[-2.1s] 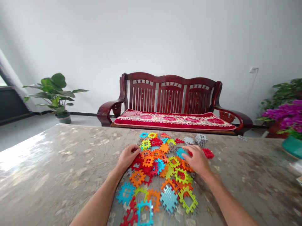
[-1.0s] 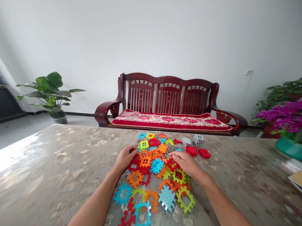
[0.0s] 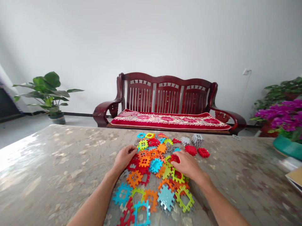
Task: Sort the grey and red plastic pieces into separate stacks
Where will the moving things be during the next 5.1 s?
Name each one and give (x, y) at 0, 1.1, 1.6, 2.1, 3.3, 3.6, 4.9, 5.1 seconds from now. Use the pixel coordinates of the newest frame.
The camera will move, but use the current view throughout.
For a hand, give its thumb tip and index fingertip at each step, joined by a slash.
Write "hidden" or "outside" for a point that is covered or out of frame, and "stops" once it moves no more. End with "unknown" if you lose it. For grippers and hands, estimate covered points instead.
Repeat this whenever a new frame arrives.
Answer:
red plastic frame piece: (175, 159) (205, 150) stops
red plastic frame piece: (133, 164) (133, 164) (133, 164) (133, 164) (133, 164) (133, 164) (136, 159) (138, 158)
orange plastic window piece: (144, 161) (144, 161) (144, 161) (144, 161) (144, 161) (144, 161) (143, 152) (138, 149)
left hand: (137, 150)/(137, 152) (137, 150)/(137, 152) (137, 150)/(137, 152) (136, 150)/(137, 152) (140, 154)/(139, 155) (140, 155)/(139, 154) (139, 153)/(136, 155) (143, 153)/(143, 153)
right hand: (174, 161)/(173, 156) (204, 152)/(206, 144) (202, 154)/(207, 146) (201, 152)/(206, 146) (185, 153)/(180, 149) (180, 156)/(175, 152) stops

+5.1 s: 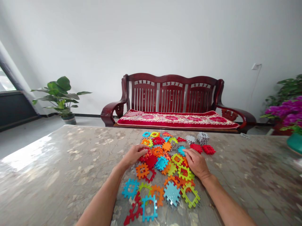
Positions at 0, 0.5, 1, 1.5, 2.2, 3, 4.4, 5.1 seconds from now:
red plastic frame piece: (144, 155) (159, 149) (168, 153) (166, 152) (208, 144) (209, 149) stops
solid red plastic piece: (151, 161) (151, 161) (151, 161) (151, 161) (151, 161) (151, 161) (151, 162) (182, 150)
left hand: (149, 150)/(149, 151) (159, 152)/(161, 150) (164, 157)/(169, 152) (166, 157)/(164, 150) (134, 140)/(133, 138) (134, 145)/(134, 142) (138, 149)/(142, 148) (138, 149)/(141, 148)
right hand: (187, 153)/(182, 151) (183, 154)/(180, 152) (173, 152)/(170, 149) (169, 157)/(168, 148) (206, 146)/(210, 138) (206, 150)/(213, 142) (155, 166)/(148, 157) (183, 147)/(177, 144)

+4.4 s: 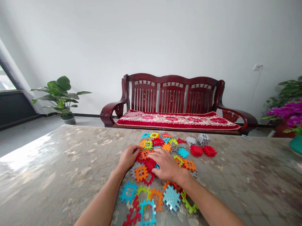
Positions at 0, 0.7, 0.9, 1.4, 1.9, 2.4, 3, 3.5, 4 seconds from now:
solid red plastic piece: (150, 164) (182, 152) (184, 155) (182, 156) (197, 150) stops
left hand: (137, 151)/(141, 149) (137, 150)/(140, 149) (137, 150)/(140, 149) (137, 150)/(140, 149) (137, 150)/(140, 149) (138, 150)/(140, 149) (144, 154)/(144, 149) (145, 166)/(147, 152) (144, 154)/(144, 149)
right hand: (155, 168)/(147, 159) (183, 149)/(177, 145) (184, 155)/(180, 149) (185, 160)/(180, 149) (200, 152)/(197, 141) (194, 150)/(189, 144) (176, 159)/(173, 155) stops

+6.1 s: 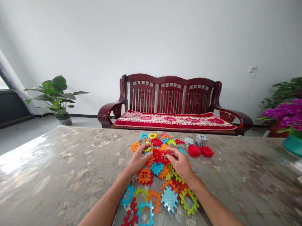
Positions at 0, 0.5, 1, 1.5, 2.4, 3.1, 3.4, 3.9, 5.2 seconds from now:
red plastic window piece: (158, 154) (161, 153) (198, 145) (208, 150) stops
red plastic lattice piece: (164, 160) (164, 160) (164, 160) (164, 160) (164, 160) (164, 160) (164, 160) (160, 158) (181, 154)
left hand: (152, 152)/(152, 146) (157, 159)/(156, 149) (135, 147)/(136, 145) (135, 149)/(136, 148) (135, 150)/(136, 148) (143, 154)/(144, 150) (145, 155)/(146, 152) (142, 155)/(145, 152) (141, 154)/(144, 152)
right hand: (167, 155)/(165, 149) (169, 153)/(167, 148) (203, 144)/(202, 140) (215, 147)/(211, 142) (204, 150)/(211, 144) (180, 155)/(175, 146) (169, 165)/(159, 154) (167, 158)/(162, 154) (182, 157)/(178, 148)

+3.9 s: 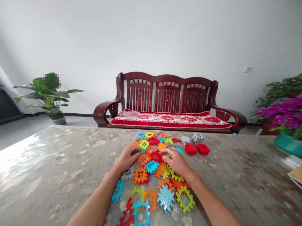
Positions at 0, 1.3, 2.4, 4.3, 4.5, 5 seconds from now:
red plastic lattice piece: (157, 157) (177, 153) (203, 147) stops
blue plastic piece: (152, 166) (152, 166) (152, 166) (151, 167) (151, 167) (147, 158)
left hand: (139, 154)/(142, 151) (138, 153)/(141, 151) (138, 153)/(140, 151) (150, 165)/(151, 158) (152, 177)/(157, 163) (145, 159)/(150, 157)
right hand: (164, 157)/(159, 153) (178, 155)/(174, 146) (205, 148)/(204, 140) unknown

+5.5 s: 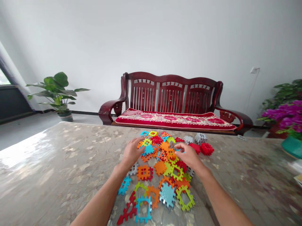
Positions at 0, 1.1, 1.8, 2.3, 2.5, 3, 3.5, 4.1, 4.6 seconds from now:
lime green plastic frame piece: (173, 159) (168, 156) (169, 156) (169, 156) (169, 156) (169, 156) hidden hidden hidden
bunch of light blue, green and orange pieces: (175, 190) (175, 190) (176, 191) (175, 193) (175, 193) (173, 170) (162, 145) (160, 149) (160, 149)
left hand: (144, 147)/(146, 140) (155, 156)/(155, 151) (172, 208)/(167, 179) (173, 212)/(168, 181) (173, 212)/(170, 181) (170, 180)/(167, 169) (157, 150)/(155, 138) (122, 191)/(136, 162) (120, 189)/(130, 167)
right hand: (176, 152)/(174, 149) (174, 163)/(170, 155) (184, 210)/(174, 180) (182, 206)/(176, 180) (182, 207)/(174, 182) (178, 179)/(175, 167) (167, 146)/(165, 138) (139, 222)/(145, 186) (148, 215)/(148, 191)

